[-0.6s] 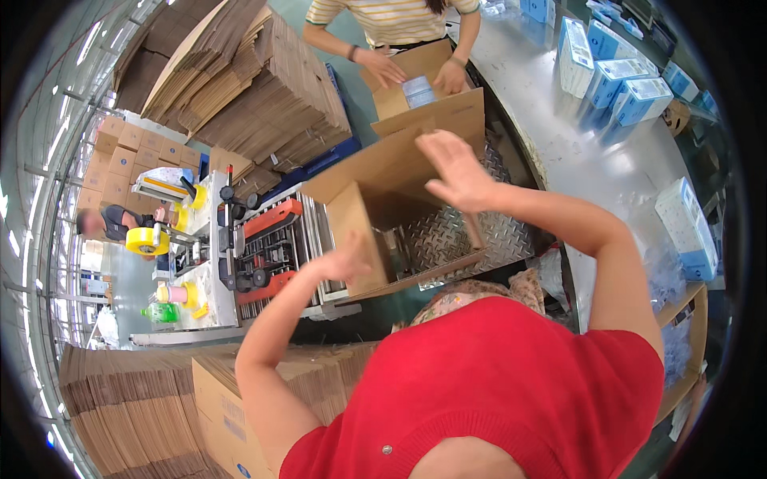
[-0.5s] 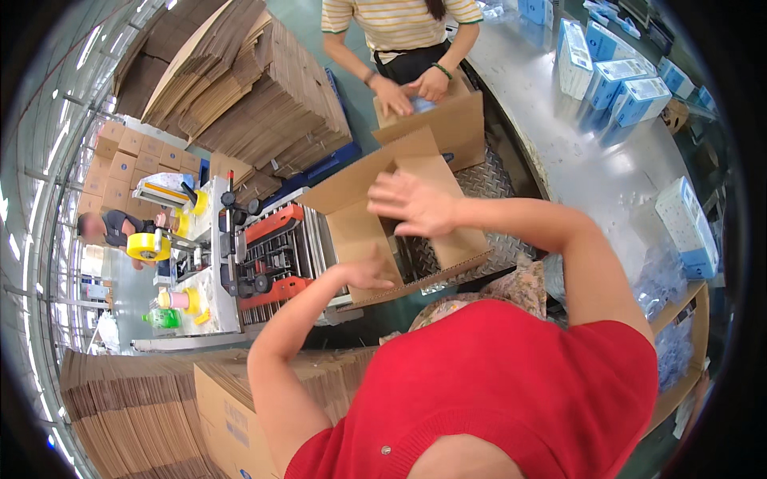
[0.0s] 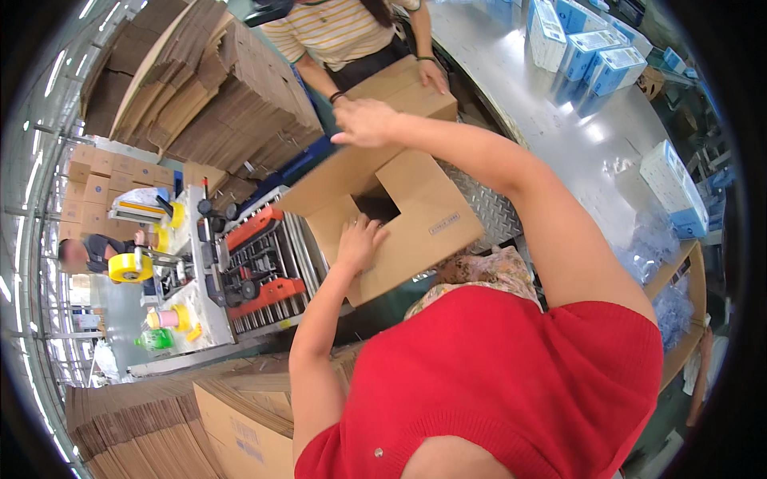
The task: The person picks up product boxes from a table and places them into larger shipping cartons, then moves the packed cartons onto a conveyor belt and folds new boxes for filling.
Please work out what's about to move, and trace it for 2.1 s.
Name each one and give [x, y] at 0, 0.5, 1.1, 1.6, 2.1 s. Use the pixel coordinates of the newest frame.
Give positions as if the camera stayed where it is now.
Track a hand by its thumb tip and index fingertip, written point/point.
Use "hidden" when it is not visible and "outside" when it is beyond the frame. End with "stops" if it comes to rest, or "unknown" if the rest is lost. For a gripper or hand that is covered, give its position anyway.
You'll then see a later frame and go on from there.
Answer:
large brown cardboard carton: [381, 218] [441, 196] [397, 216] [423, 213] [443, 224]
left hand: [383, 234]/[376, 224] [351, 244]/[348, 246] [366, 242]/[356, 216] [342, 264]/[340, 256] [374, 285]/[371, 276]
right hand: [338, 150]/[343, 128] [493, 128]/[495, 125] [504, 143]/[504, 154] [488, 194]/[505, 158] [512, 140]/[508, 132]

